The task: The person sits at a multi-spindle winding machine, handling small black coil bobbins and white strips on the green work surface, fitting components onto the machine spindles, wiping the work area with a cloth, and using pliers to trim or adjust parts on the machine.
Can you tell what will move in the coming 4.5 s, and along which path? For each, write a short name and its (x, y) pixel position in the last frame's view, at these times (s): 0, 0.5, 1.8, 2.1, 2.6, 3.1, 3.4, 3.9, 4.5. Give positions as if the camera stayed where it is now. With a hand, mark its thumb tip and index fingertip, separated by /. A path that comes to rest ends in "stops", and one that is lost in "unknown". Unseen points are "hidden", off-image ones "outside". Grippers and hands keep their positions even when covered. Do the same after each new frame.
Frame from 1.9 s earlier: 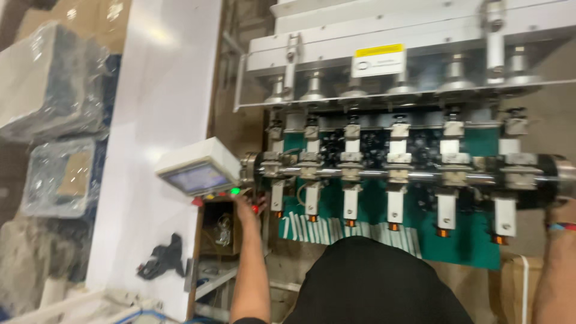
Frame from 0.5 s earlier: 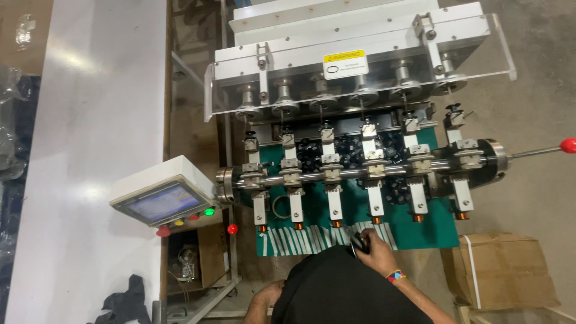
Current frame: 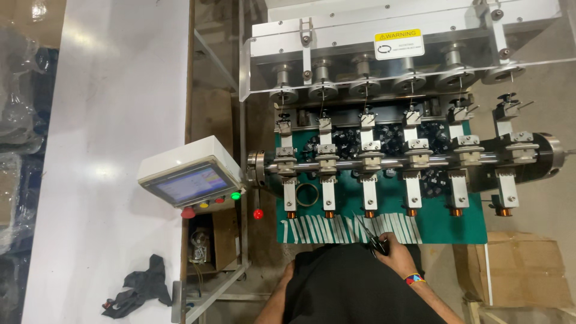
black-handled scissors: (375, 240) (374, 244) (375, 239) (379, 241) (379, 244) (437, 260) outside (535, 142) outside
left hand: (307, 255)/(309, 252) (304, 260)/(304, 260) (310, 250)/(302, 248) (309, 250)/(304, 249) (310, 254)/(307, 256) (329, 257)/(324, 261) (443, 207)/(438, 211) (489, 126)/(473, 128) (503, 130)/(499, 128)
right hand: (372, 249)/(380, 235) (368, 250)/(376, 237) (372, 248)/(379, 237) (374, 250)/(382, 239) (376, 254)/(384, 243) (445, 270)/(446, 256) outside (542, 150)/(527, 126) outside

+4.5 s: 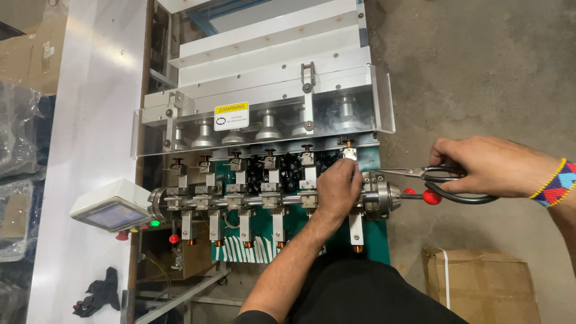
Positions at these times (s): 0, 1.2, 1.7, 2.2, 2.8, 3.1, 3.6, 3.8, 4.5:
black-handled scissors: (436, 178) (374, 212) (357, 215) (296, 199) (326, 223) (290, 200) (265, 195) (287, 206) (265, 206)
left hand: (358, 170)/(354, 167) (308, 166)/(306, 166) (308, 168)/(305, 167) (265, 165)/(262, 166) (295, 169)/(291, 170) (241, 164)/(239, 166) (229, 160)/(226, 160) (234, 172)/(233, 170) (215, 171)/(217, 171)
right hand: (441, 187)/(441, 166) (375, 223)/(372, 196) (357, 227)/(354, 197) (303, 206)/(303, 183) (330, 236)/(325, 208) (295, 215)/(292, 183) (267, 205)/(269, 183) (291, 219)/(291, 194) (267, 223)/(268, 192)

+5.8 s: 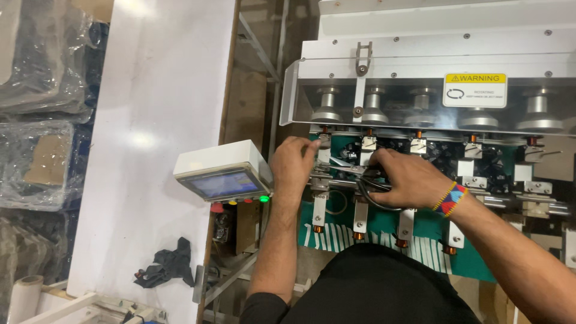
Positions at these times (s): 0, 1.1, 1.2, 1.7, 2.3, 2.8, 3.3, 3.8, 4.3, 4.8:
black-handled scissors: (366, 176) (468, 231) hidden hidden hidden hidden hidden hidden hidden hidden
black bobbin wound with copper wire: (563, 270) (563, 270) (563, 270) (563, 270) (563, 270) (563, 270) (563, 270) (563, 270) (559, 267) (448, 312)
left hand: (322, 142)/(314, 146) (346, 154)/(340, 152) (360, 162)/(352, 159) (560, 269)/outside outside outside outside (519, 264)/(521, 259) (512, 266)/(507, 266) (431, 309)/(449, 295)
right hand: (370, 196)/(375, 162) (467, 246)/(479, 240) (473, 226)/(484, 217) (455, 249)/(453, 232) (548, 317)/(548, 310) (523, 321)/(517, 312) (540, 315)/(537, 311) (527, 274)/(520, 262) (537, 241)/(517, 246) (440, 280)/(437, 300)

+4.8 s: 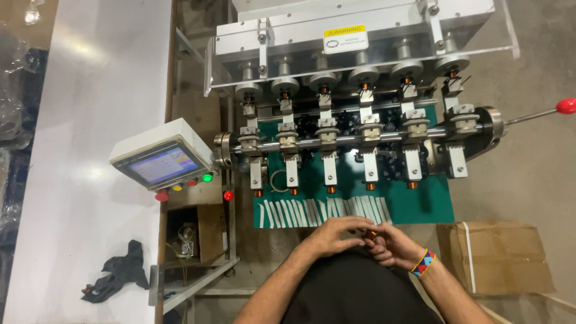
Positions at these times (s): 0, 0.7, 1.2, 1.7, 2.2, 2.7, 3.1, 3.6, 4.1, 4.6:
black bobbin wound with copper wire: (370, 235) (341, 211) (378, 208) (367, 211) (361, 214) (361, 212) (340, 217) (337, 229) (348, 229) (378, 222)
white tape strip: hidden (385, 210) (385, 210) (385, 210) (382, 212) (364, 233) (348, 226) (341, 229) (348, 230) (375, 222)
left hand: (362, 243)/(373, 226) (345, 221)/(349, 207) (369, 217)/(365, 201) (358, 222)/(351, 209) (357, 225)/(350, 208) (357, 228)/(359, 206) (342, 226)/(343, 210) (330, 229)/(338, 224) (342, 236)/(344, 199) (364, 229)/(364, 214)
right hand: (375, 226)/(375, 244) (358, 229)/(356, 232) (373, 232)/(374, 236) (378, 225)/(376, 222) (379, 206)/(378, 205) (363, 216)/(363, 206) (354, 242)/(353, 240) (349, 229)/(349, 226) (351, 243)/(352, 225) (373, 234)/(376, 218)

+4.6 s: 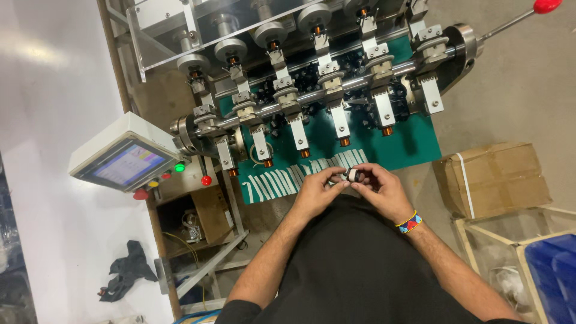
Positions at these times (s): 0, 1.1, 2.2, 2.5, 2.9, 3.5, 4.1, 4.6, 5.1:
black bobbin wound with copper wire: (351, 176) (369, 170) (330, 188) (332, 190) (343, 188) (402, 146) (401, 144) stops
black bobbin wound with copper wire: (388, 131) (388, 131) (388, 131) (388, 131) (388, 131) (388, 131) (388, 131) (367, 169) (315, 171)
white tape strip: (353, 175) (371, 169) hidden hidden (344, 187) (402, 145) (402, 143) stops
left hand: (345, 183)/(343, 168) (369, 177)/(363, 162) (333, 197)/(333, 178) (335, 198)/(335, 180) (345, 189)/(342, 182) (384, 131)/(392, 109) (367, 141)/(370, 147) (355, 183)/(356, 165) (320, 178)/(323, 161)
right hand: (354, 187)/(355, 170) (374, 177)/(368, 162) (339, 180)/(341, 179) (340, 183)/(342, 181) (345, 197)/(342, 180) (396, 145)/(399, 139) (390, 145)/(385, 135) (368, 159)/(367, 179) (342, 181)/(339, 188)

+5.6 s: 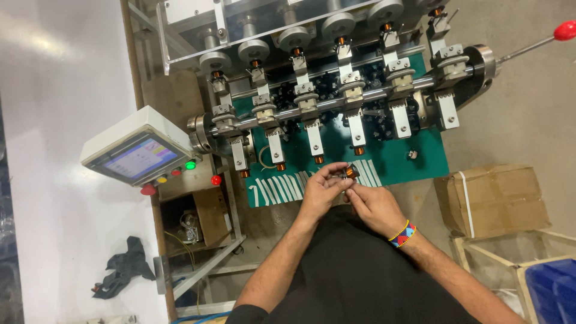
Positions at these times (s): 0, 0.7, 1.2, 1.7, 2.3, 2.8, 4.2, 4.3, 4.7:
black bobbin wound with copper wire: (351, 171) (349, 191) (356, 177) (336, 178) (337, 189) (355, 192) (397, 152) stops
black bobbin wound with copper wire: (359, 151) (359, 151) (359, 151) (359, 151) (359, 151) (359, 151) (351, 164) (348, 184) (330, 174)
white tape strip: (374, 173) (372, 172) (372, 197) (340, 184) (338, 189) hidden (398, 152) stops
left hand: (348, 180)/(346, 163) (349, 199)/(340, 186) (357, 190)/(349, 166) (333, 186)/(334, 173) (333, 201)/(330, 165) (355, 191)/(345, 169) (342, 187)/(339, 172) (342, 199)/(341, 178) (332, 185)/(331, 167)
right hand: (349, 192)/(348, 198) (361, 160)/(360, 156) (359, 180)/(355, 170) (356, 193)/(355, 193) (348, 185)/(347, 179) (359, 197)/(356, 186) (356, 159)/(353, 176) (353, 173)/(355, 192) (351, 188)/(344, 199)

